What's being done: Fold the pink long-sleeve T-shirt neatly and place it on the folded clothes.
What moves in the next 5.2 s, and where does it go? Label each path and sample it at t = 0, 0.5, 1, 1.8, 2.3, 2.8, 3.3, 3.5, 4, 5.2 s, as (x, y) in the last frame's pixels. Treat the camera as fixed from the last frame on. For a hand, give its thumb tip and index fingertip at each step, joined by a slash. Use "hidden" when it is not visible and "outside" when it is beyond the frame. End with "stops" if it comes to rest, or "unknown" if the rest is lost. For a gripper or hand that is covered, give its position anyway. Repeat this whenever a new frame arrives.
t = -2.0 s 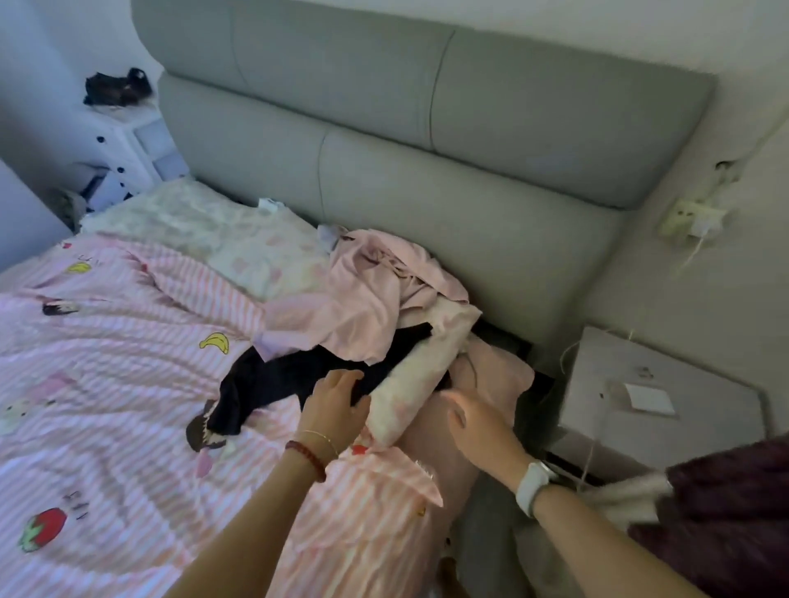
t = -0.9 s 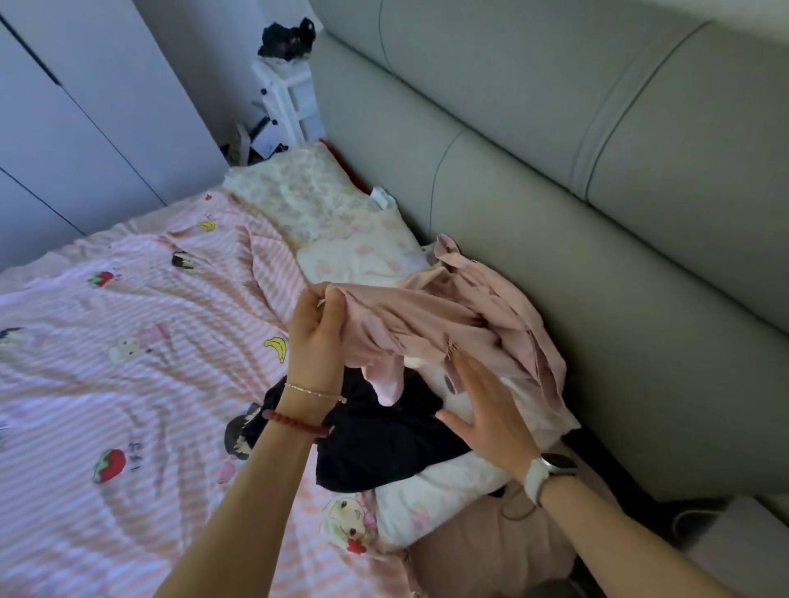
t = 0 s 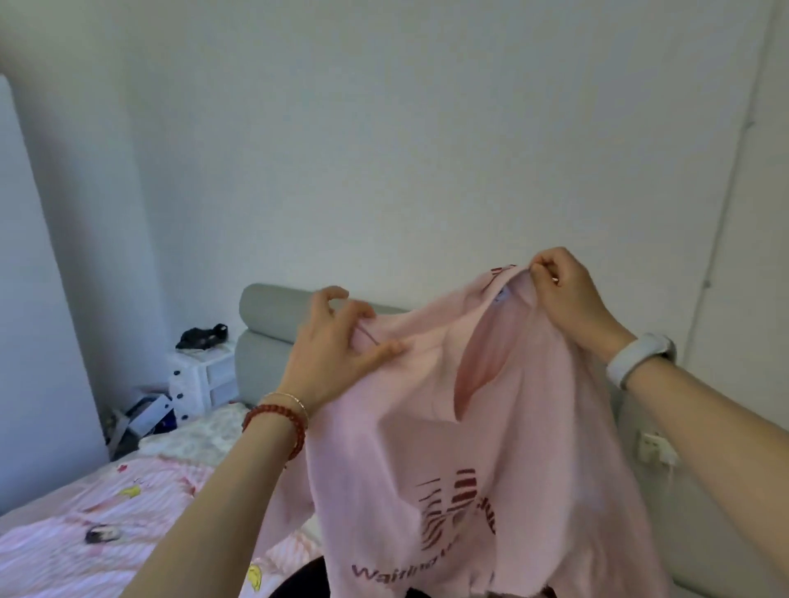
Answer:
pink printed T-shirt: (469, 456) (644, 557) (692, 577) outside hidden outside outside outside outside outside
left hand: (402, 344)/(376, 315) (516, 370)/(523, 340) (560, 246)/(557, 263) (393, 393)/(404, 420) unknown
right hand: (533, 264)/(525, 264) (655, 269)/(645, 268) outside (647, 413)/(628, 404) outside outside (125, 564)/(138, 563) outside outside outside

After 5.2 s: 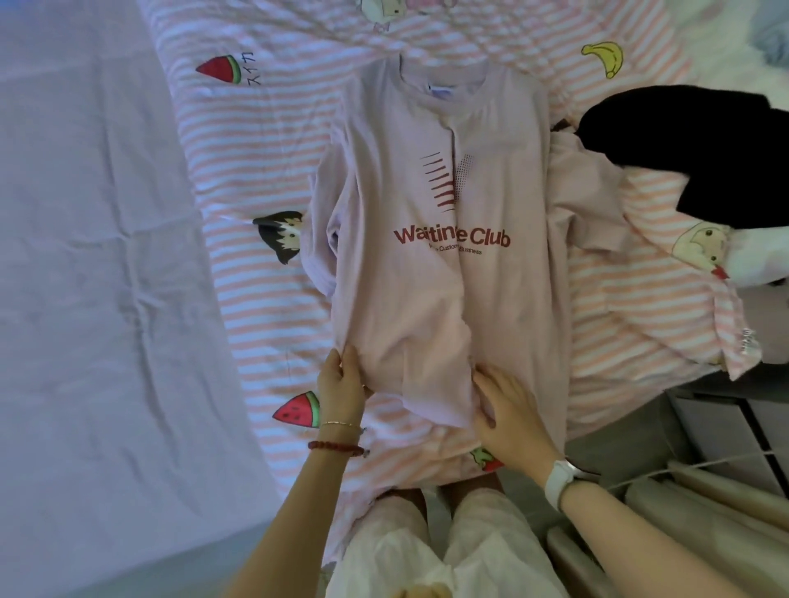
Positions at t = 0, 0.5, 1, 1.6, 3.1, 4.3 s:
pink printed T-shirt: (454, 247) (458, 264) (459, 298) (450, 297) (480, 304) (498, 222)
left hand: (348, 343)/(355, 364) (384, 420)/(381, 422) (348, 456)/(327, 480) (353, 469)/(319, 441) (496, 405)/(488, 372) (590, 180)/(598, 155)
right hand: (470, 405)/(464, 366) (484, 420)/(480, 375) (561, 400)/(549, 377) (564, 423)/(556, 392) (600, 400)/(588, 401) (586, 249)/(589, 242)

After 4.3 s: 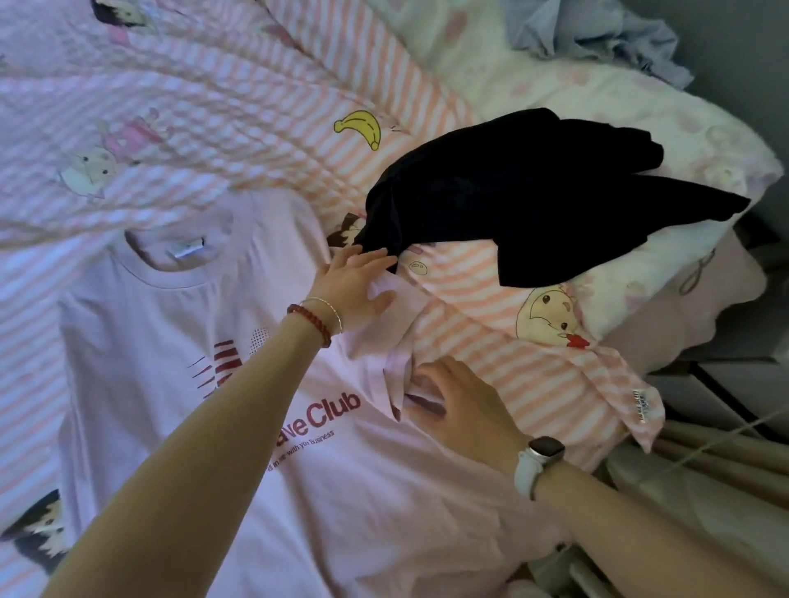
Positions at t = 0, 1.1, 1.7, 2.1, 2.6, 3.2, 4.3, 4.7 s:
pink printed T-shirt: (290, 413) (363, 323) (348, 346) (312, 411) (318, 417) (317, 429) (227, 512) (232, 507)
left hand: (393, 289)/(394, 249) (497, 115)/(492, 119) (413, 90)/(426, 100) (298, 258)/(305, 249) (285, 259)/(288, 266) (334, 314)/(311, 279) outside (2, 564)/(10, 571)
right hand: (405, 401)/(414, 377) (592, 231)/(589, 221) (542, 222)/(534, 233) (396, 369)/(389, 352) (466, 384)/(437, 344) (417, 398)/(404, 371) (115, 550)/(95, 509) (69, 563)/(45, 529)

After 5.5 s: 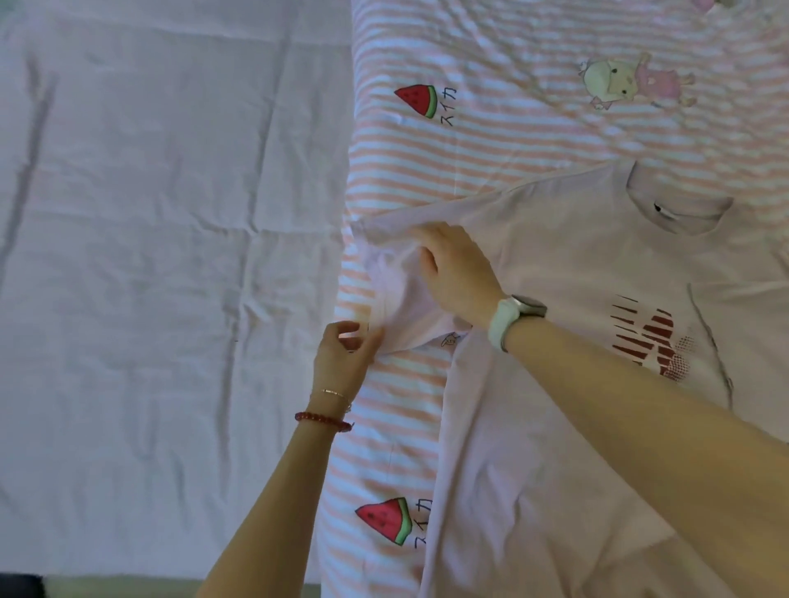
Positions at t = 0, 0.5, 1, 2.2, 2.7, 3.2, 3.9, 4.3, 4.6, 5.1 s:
pink printed T-shirt: (616, 419) (619, 401) (617, 395) (618, 412) (603, 423) (596, 422) (550, 385) (536, 375) (573, 404) (569, 394)
left hand: (379, 328)/(361, 323) (371, 300)/(355, 275) (361, 302)/(351, 300) (509, 301)/(507, 284) (533, 380)/(535, 335) (492, 421)/(480, 393) outside/(575, 577) outside outside outside
right hand: (427, 248)/(412, 228) (368, 231)/(374, 227) (385, 190)/(373, 168) (542, 163)/(538, 149) (640, 265)/(644, 247) (591, 443)/(578, 404) outside outside outside outside

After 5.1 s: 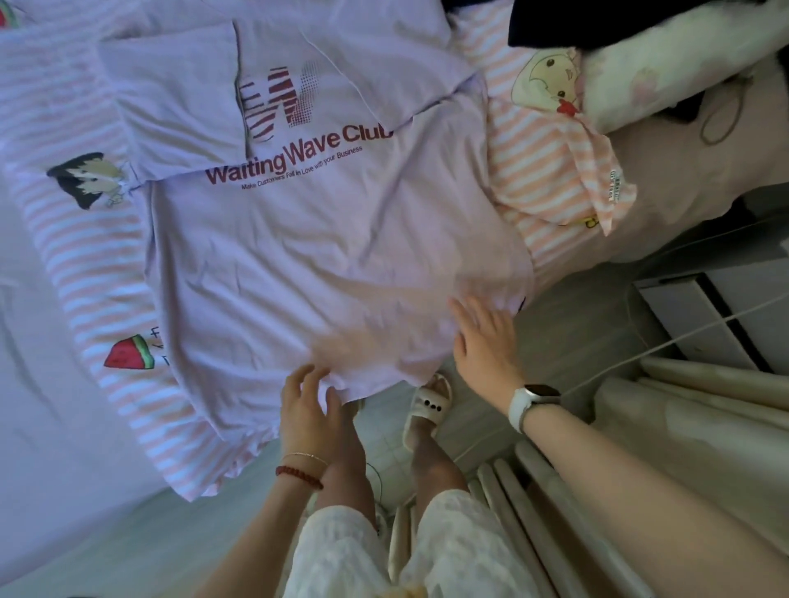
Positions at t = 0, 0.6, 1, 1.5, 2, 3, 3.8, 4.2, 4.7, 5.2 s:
pink printed T-shirt: (320, 197) (338, 188) (345, 191) (329, 196) (329, 196) (333, 193) (346, 272) (341, 272) (345, 270) (350, 272)
left hand: (328, 391)/(325, 371) (185, 410)/(179, 429) (201, 438)/(201, 434) (221, 320)/(195, 300) (184, 61)/(163, 28) outside (205, 242)/(217, 224) (199, 210)/(200, 233) (117, 129)/(125, 152) (186, 136)/(178, 115)
right hand: (457, 330)/(452, 293) (345, 384)/(323, 345) (362, 420)/(351, 401) (367, 275)/(351, 259) (348, 24)/(338, 11) outside (445, 216)/(409, 196) (399, 173)/(415, 184) (451, 38)/(472, 46) (384, 69)/(379, 52)

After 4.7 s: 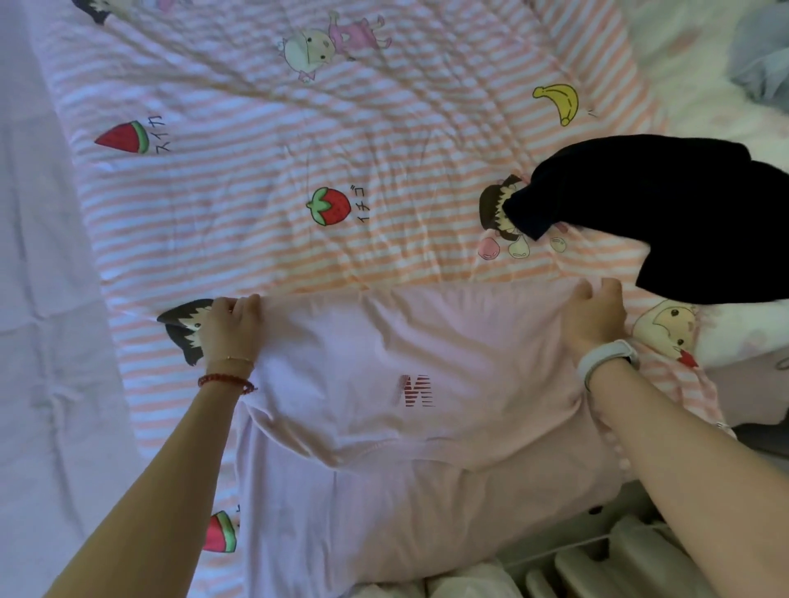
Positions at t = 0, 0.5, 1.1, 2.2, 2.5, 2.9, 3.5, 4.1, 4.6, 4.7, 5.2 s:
pink printed T-shirt: (419, 425) (421, 423) (422, 403) (425, 375) (425, 380) (427, 386) (437, 394) (409, 401) (377, 409) (371, 411) (372, 403)
left hand: (247, 298)/(245, 314) (307, 304)/(299, 276) (274, 276)/(259, 275) (238, 482)/(260, 462) (258, 510)/(270, 497) (264, 386)/(230, 365) (213, 316)/(221, 318) (455, 408)/(449, 361) (524, 386)/(522, 340) (527, 350)/(526, 309) (524, 330)/(518, 292)
right hand: (592, 282)/(602, 280) (516, 283)/(508, 259) (536, 254)/(540, 246) (592, 458)/(561, 449) (582, 508)/(539, 470) (455, 426)/(445, 395) (447, 348)/(447, 313) (604, 327)/(605, 319) (607, 298)/(599, 304) (598, 302)/(595, 302) (641, 304)/(629, 302)

